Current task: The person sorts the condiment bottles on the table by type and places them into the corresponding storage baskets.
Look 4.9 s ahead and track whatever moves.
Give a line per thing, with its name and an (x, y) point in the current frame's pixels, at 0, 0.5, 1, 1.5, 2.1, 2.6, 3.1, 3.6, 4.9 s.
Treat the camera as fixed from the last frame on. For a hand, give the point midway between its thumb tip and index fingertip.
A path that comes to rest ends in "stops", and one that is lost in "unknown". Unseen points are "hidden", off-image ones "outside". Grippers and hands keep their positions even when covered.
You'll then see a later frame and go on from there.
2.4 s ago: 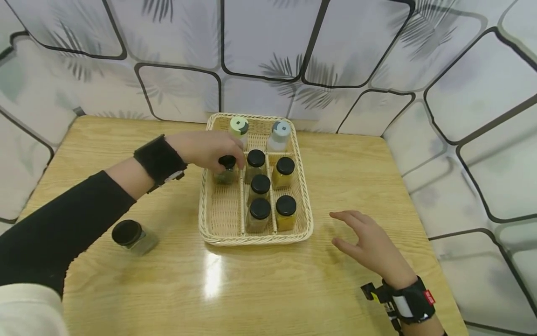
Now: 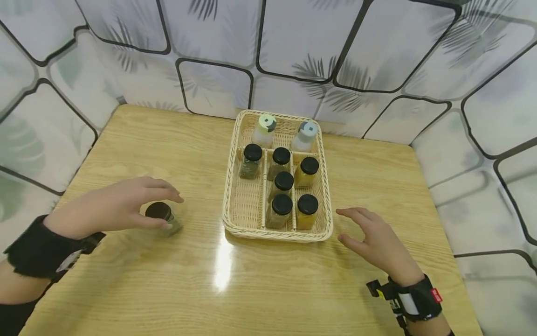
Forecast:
black-lidded glass jar of pale green spice: (164, 218) (164, 218) (164, 218) (164, 218) (165, 221) (165, 221) (166, 222) (164, 221) (193, 198)
left hand: (178, 216) (174, 224) (173, 224) (172, 223) (172, 222) (175, 222) (173, 221) (171, 222) (201, 198)
right hand: (337, 222) (338, 224) (339, 226) (339, 227) (342, 228) (339, 228) (340, 229) (340, 230) (342, 233)

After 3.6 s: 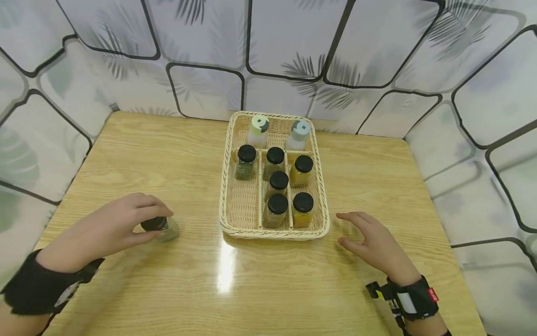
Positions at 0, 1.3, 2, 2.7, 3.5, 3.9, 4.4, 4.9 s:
black-lidded glass jar of pale green spice: (160, 226) (190, 201) (224, 191) (238, 195) (242, 199) stops
left hand: (168, 226) (197, 200) (232, 192) (246, 198) (249, 201) (250, 203) stops

